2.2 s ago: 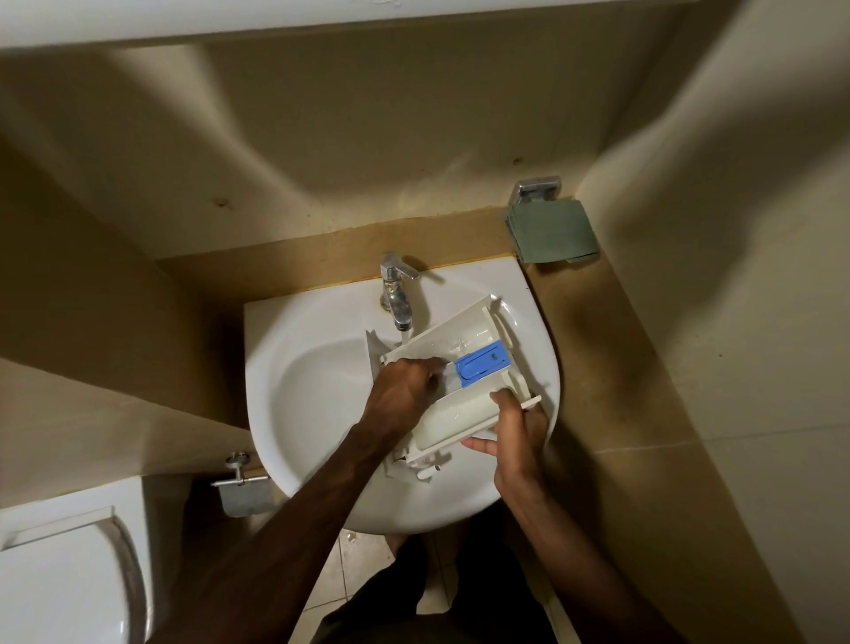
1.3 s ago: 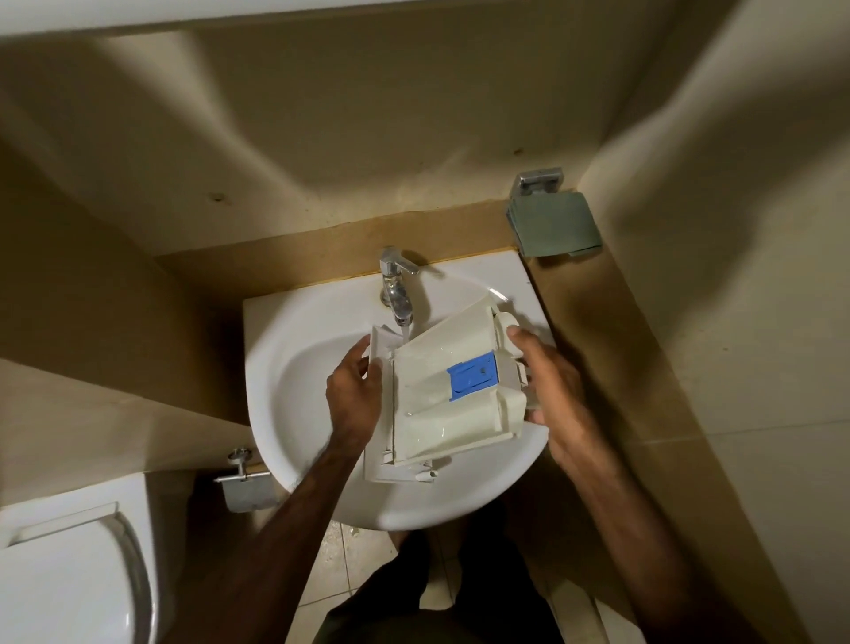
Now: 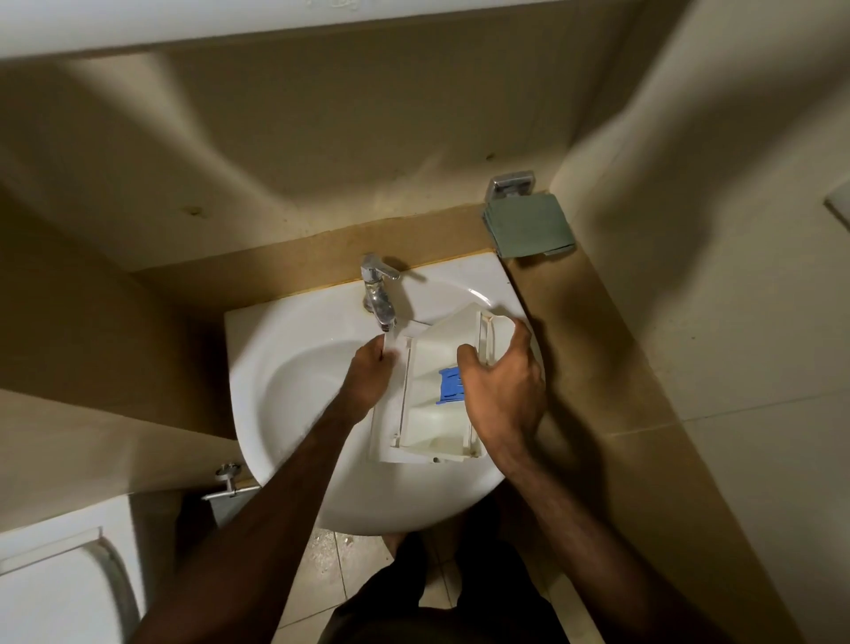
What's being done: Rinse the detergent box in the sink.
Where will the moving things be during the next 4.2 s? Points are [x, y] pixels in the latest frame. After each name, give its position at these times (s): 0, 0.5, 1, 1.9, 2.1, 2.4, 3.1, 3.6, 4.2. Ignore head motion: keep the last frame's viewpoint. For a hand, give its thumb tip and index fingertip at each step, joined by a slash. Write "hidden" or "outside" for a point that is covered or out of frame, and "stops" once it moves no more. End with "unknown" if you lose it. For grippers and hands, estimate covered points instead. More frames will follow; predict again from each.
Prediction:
white detergent drawer with blue insert: [436, 390] [439, 387] [442, 360] [443, 347] [452, 348] [450, 352] [452, 356] [439, 359] [439, 360]
left hand: [389, 349]/[398, 353] [395, 365]/[399, 361] [400, 351]/[405, 348] [387, 341]/[389, 341] [390, 335]/[391, 332] [379, 340]/[393, 335] [390, 342]/[398, 338] [388, 329]/[389, 338] [378, 335]/[391, 335]
right hand: [461, 346]/[504, 323] [471, 346]/[514, 333] [471, 331]/[518, 324] [445, 347]/[495, 293] [436, 380]/[455, 325] [435, 362]/[451, 326] [444, 341]/[476, 318] [445, 363]/[466, 324] [441, 347]/[474, 311]

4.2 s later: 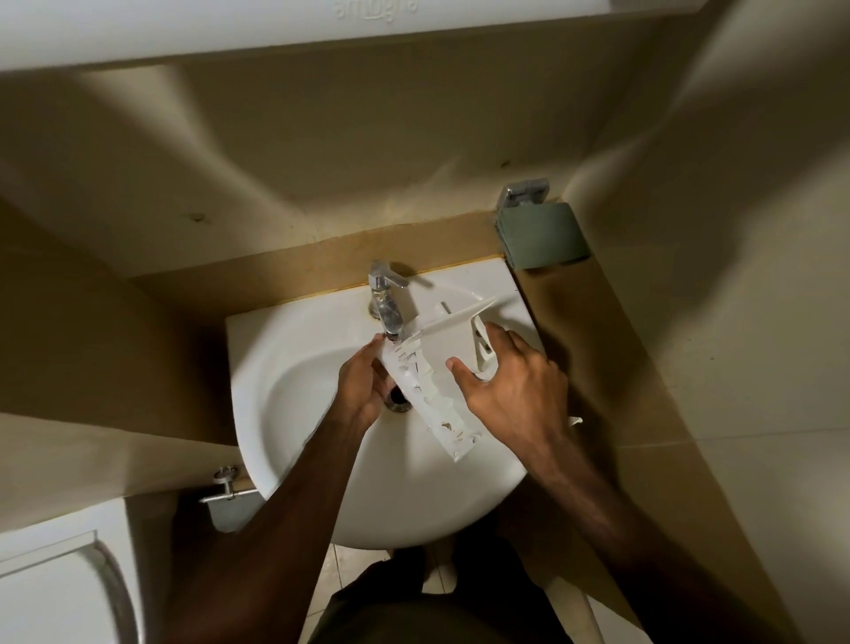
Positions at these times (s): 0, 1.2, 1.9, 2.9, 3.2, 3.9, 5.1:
white detergent drawer with blue insert: [448, 372] [451, 381] [451, 379] [458, 374] [460, 376] [413, 432] [382, 387]
left hand: [384, 343]/[397, 343] [396, 369]/[413, 354] [402, 370]/[411, 360] [381, 360]/[392, 355] [378, 357]/[385, 353] [362, 357]/[391, 380] [342, 384]/[312, 363]
right hand: [452, 362]/[486, 324] [459, 343]/[495, 341] [463, 344]/[498, 343] [503, 351]/[505, 353] [508, 355]/[510, 358] [477, 385]/[466, 396] [390, 392]/[409, 348]

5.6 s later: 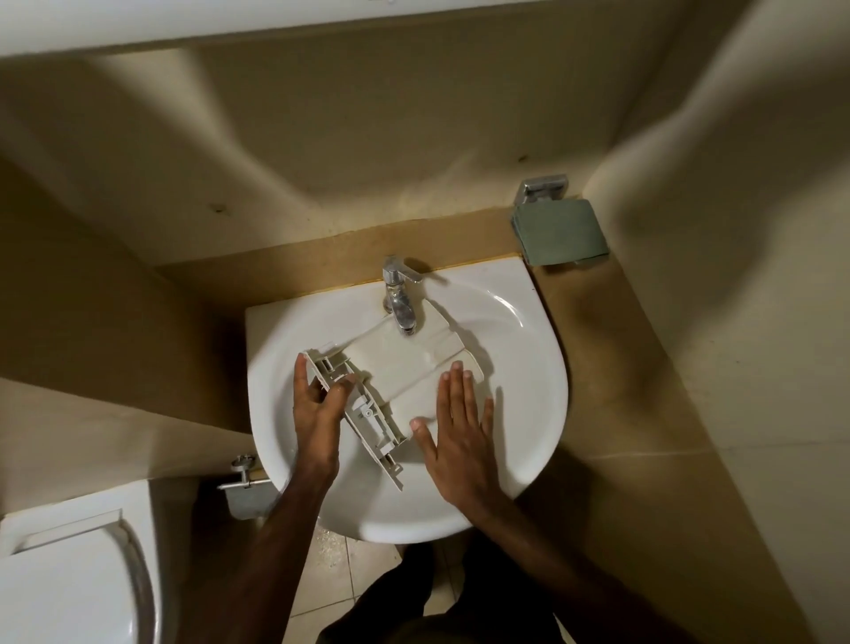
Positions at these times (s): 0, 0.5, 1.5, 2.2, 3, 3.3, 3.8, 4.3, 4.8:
white detergent drawer with blue insert: [396, 378] [396, 379] [396, 377] [409, 378] [404, 391] [392, 411] [444, 383] [460, 345] [446, 338]
left hand: [347, 381]/[314, 358] [351, 379]/[330, 349] [354, 377]/[332, 346] [361, 381]/[339, 349] [383, 403]/[308, 385] [317, 405]/[301, 386] [326, 317]/[339, 310] [386, 284]/[397, 252] [369, 337]/[390, 309]
right hand: [422, 418]/[454, 374] [435, 401]/[445, 371] [394, 383]/[379, 348] [436, 358]/[458, 322] [387, 456]/[403, 402] [394, 454]/[403, 404] [484, 346]/[467, 340] [498, 283]/[480, 291] [477, 261]/[461, 280]

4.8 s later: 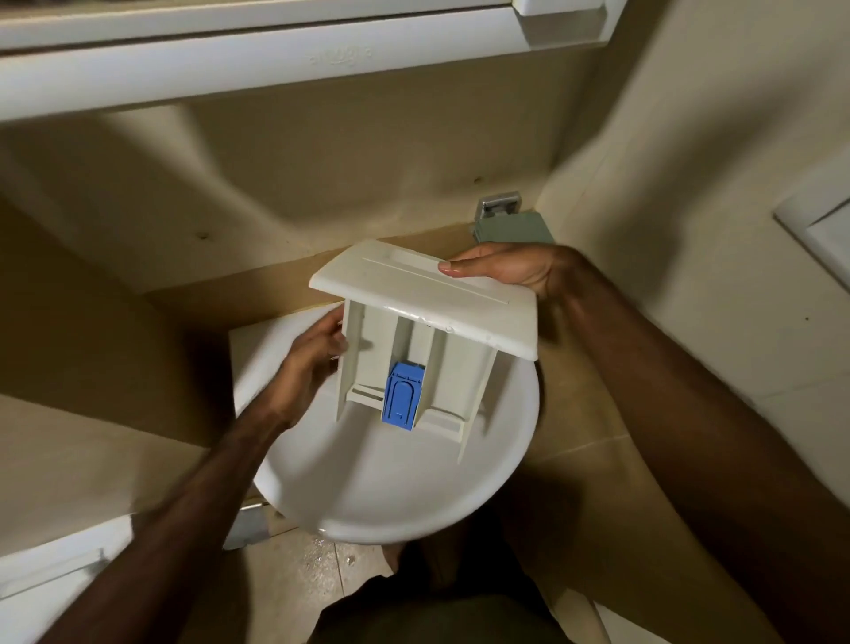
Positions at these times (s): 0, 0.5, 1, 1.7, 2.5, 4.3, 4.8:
white detergent drawer with blue insert: [421, 341] [372, 329] [367, 333] [386, 327] [388, 360] hidden [384, 354]
left hand: [350, 344]/[369, 318] [346, 332]/[335, 318] [335, 324]/[323, 326] [346, 343]/[332, 334] [347, 358]/[350, 360] unknown
right hand: [444, 269]/[431, 288] [459, 200]/[444, 223] [411, 336]/[410, 321] [452, 324]/[449, 309] [444, 341]/[442, 341] unknown

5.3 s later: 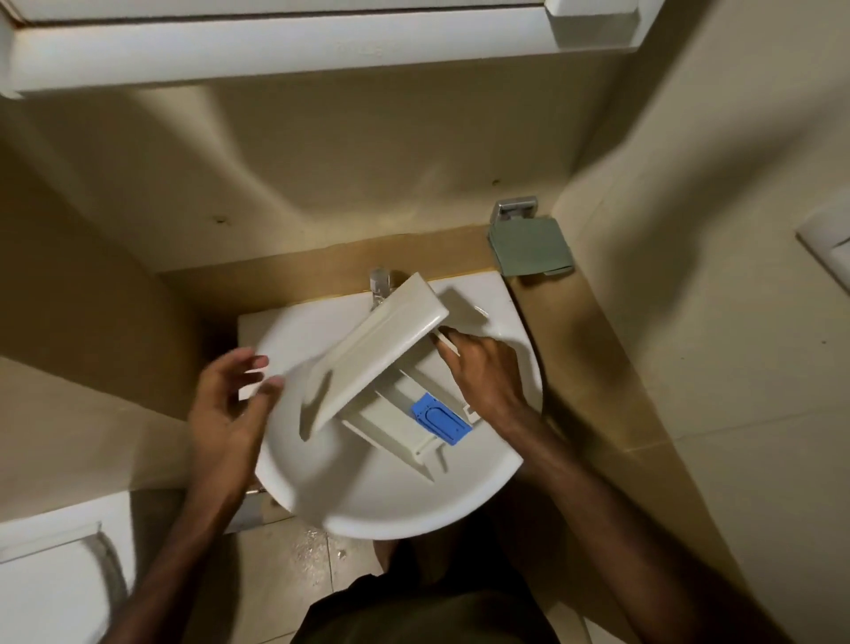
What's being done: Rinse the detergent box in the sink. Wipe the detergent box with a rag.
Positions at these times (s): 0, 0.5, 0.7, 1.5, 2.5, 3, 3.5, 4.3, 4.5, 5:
white detergent drawer with blue insert: [392, 381] [385, 406] [379, 402] [354, 381] [354, 376] [353, 373] [368, 375] [383, 364] stops
green rag: [530, 247] [530, 247] [530, 247] [522, 248] [477, 302] [388, 403] [380, 409] [352, 411] [342, 437] [369, 412]
left hand: [304, 383]/[276, 348] [364, 382]/[341, 354] [343, 375]/[333, 359] [296, 363]/[318, 356] [300, 351]/[310, 346] [297, 365]/[307, 350] [312, 371]/[329, 360] [327, 353]/[337, 347] stops
right hand: [436, 339]/[440, 333] [383, 346]/[404, 352] [394, 319]/[410, 320] [528, 280]/[523, 248] [496, 274]/[472, 274] [429, 391]/[412, 392] [434, 457]/[408, 440] [367, 420]/[343, 414] [370, 442]/[343, 439] [395, 428]/[375, 419]

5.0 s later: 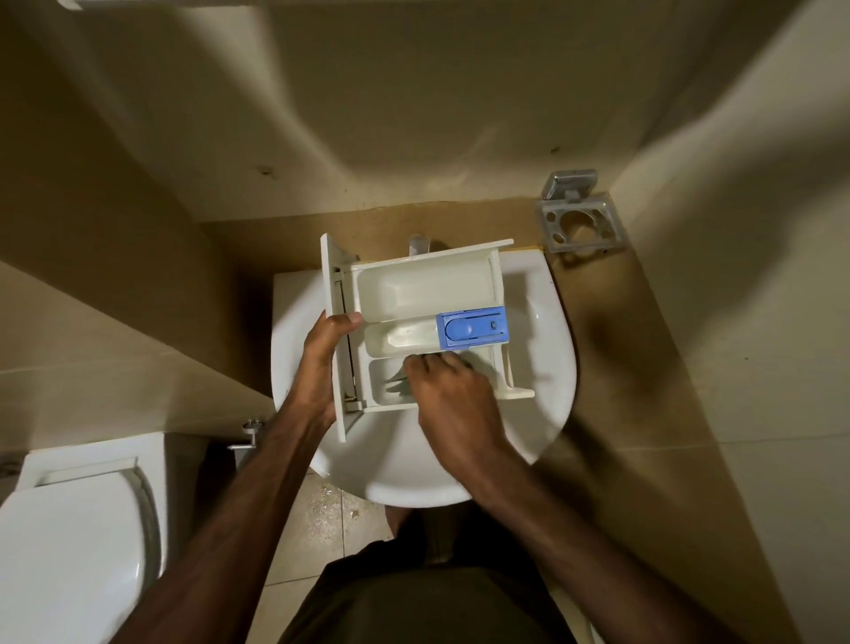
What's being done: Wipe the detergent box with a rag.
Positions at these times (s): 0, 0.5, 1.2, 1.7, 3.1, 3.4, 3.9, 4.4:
white detergent drawer with blue insert: [414, 335] [415, 352] [401, 361] [358, 343] [416, 370] [417, 379] [436, 368] [440, 360]
green rag: [402, 381] [415, 325] [455, 320] [479, 339] [393, 366] [388, 382] [396, 368] [387, 363]
left hand: [358, 317]/[371, 311] [360, 326]/[378, 326] [374, 322]/[356, 321] [407, 319]/[335, 299] [358, 340]/[380, 339] [367, 335]/[375, 330] [378, 336]/[394, 335] [377, 325]/[390, 321]
right hand: [427, 400]/[406, 389] [459, 319]/[424, 301] [482, 326]/[462, 299] [500, 346]/[485, 320] [429, 405]/[417, 389] [440, 425]/[423, 414] [425, 411]/[412, 393] [413, 370]/[396, 366]

